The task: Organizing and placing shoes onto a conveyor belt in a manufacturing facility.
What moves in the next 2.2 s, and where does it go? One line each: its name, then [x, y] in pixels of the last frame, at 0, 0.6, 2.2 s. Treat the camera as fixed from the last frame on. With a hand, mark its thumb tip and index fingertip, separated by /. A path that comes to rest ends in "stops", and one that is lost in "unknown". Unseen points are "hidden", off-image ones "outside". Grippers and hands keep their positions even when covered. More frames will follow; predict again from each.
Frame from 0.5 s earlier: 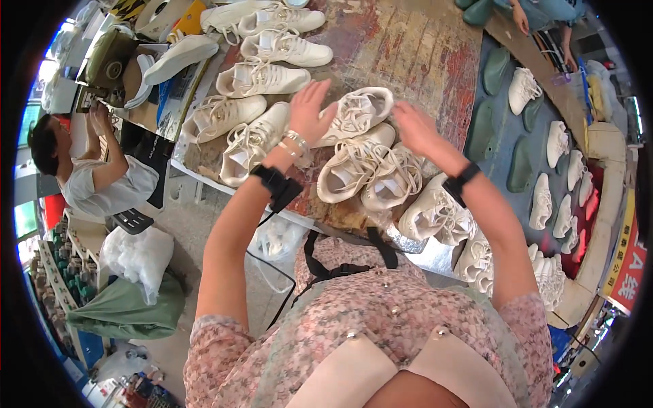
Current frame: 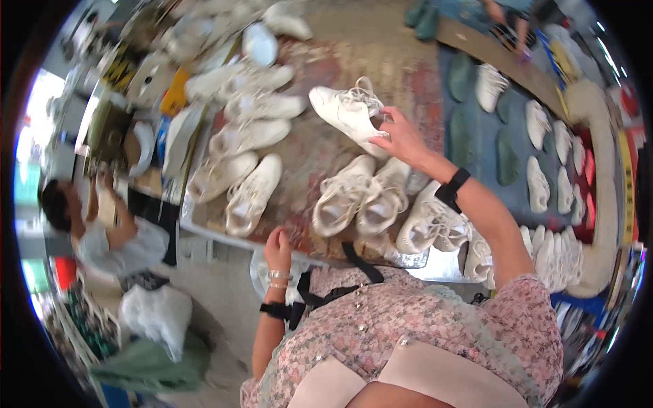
white lace-up sneaker: [350, 115] [502, 154] [492, 148]
left hand: [283, 233]/[284, 228] [288, 225]/[286, 221] [329, 210]/[323, 193]
right hand: [380, 144]/[385, 136] [490, 179]/[495, 180] [361, 239]/[353, 225]

